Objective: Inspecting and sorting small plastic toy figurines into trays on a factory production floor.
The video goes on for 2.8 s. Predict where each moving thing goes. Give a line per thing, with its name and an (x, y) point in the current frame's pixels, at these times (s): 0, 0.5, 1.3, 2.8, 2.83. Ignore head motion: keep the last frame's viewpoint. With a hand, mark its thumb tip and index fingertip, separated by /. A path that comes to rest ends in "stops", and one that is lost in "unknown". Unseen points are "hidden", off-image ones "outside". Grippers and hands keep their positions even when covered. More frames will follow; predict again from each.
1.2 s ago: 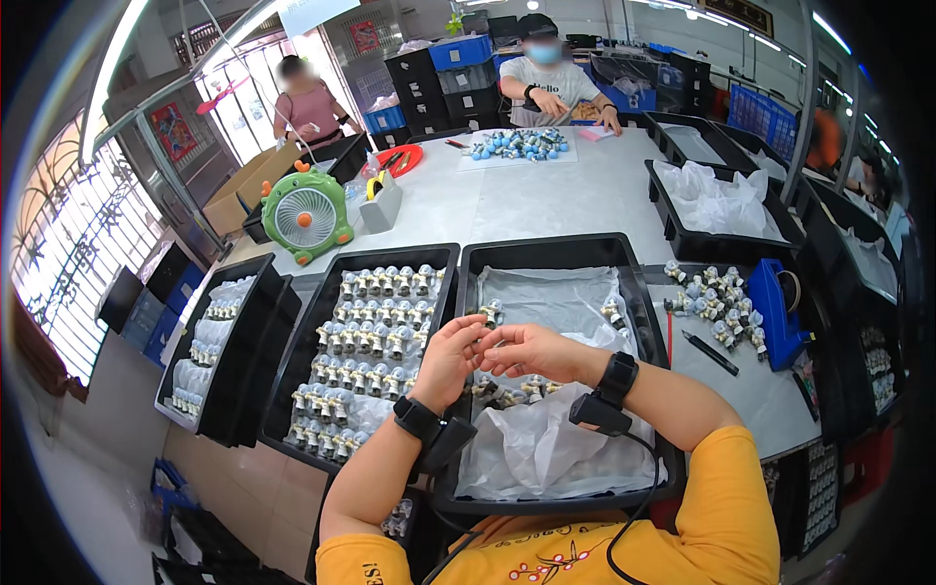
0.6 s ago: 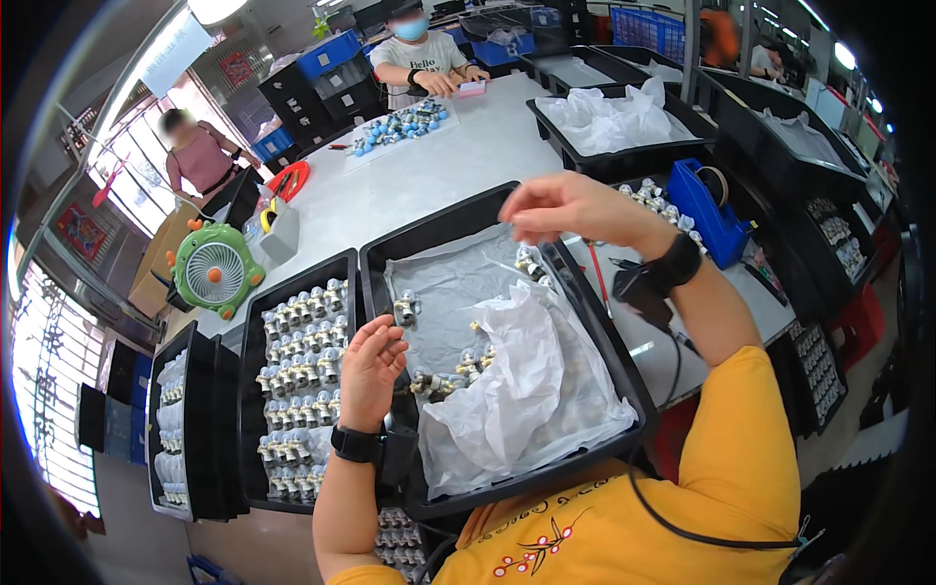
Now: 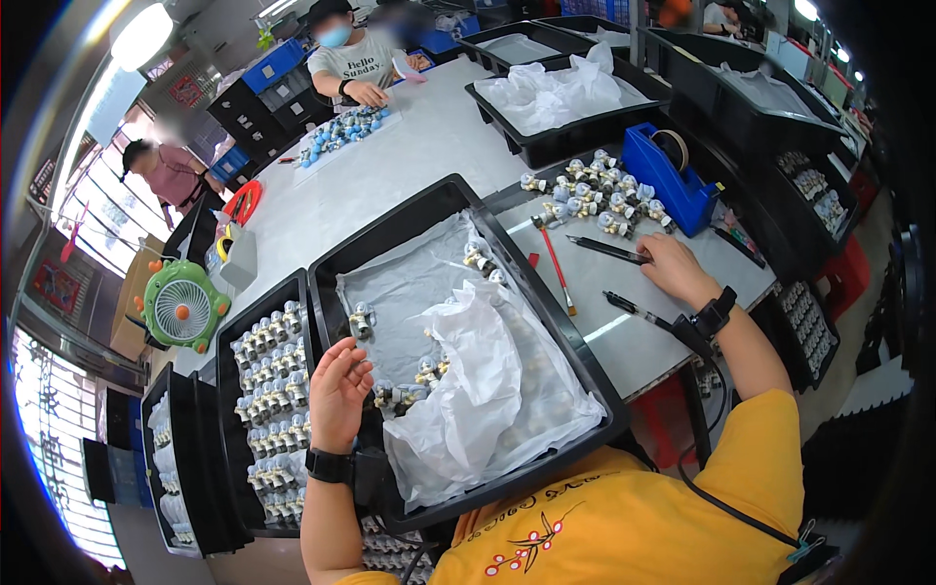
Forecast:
black marker pen with white label: (639, 312) (630, 307) (437, 171) hidden hidden
left hand: (344, 353)/(350, 341) (350, 353)/(358, 341) (361, 349)/(368, 340) outside outside
right hand: (648, 267)/(647, 258) (662, 323)/(665, 313) (472, 194)/(474, 187) (592, 450)/(509, 453) (620, 503)/(527, 512)

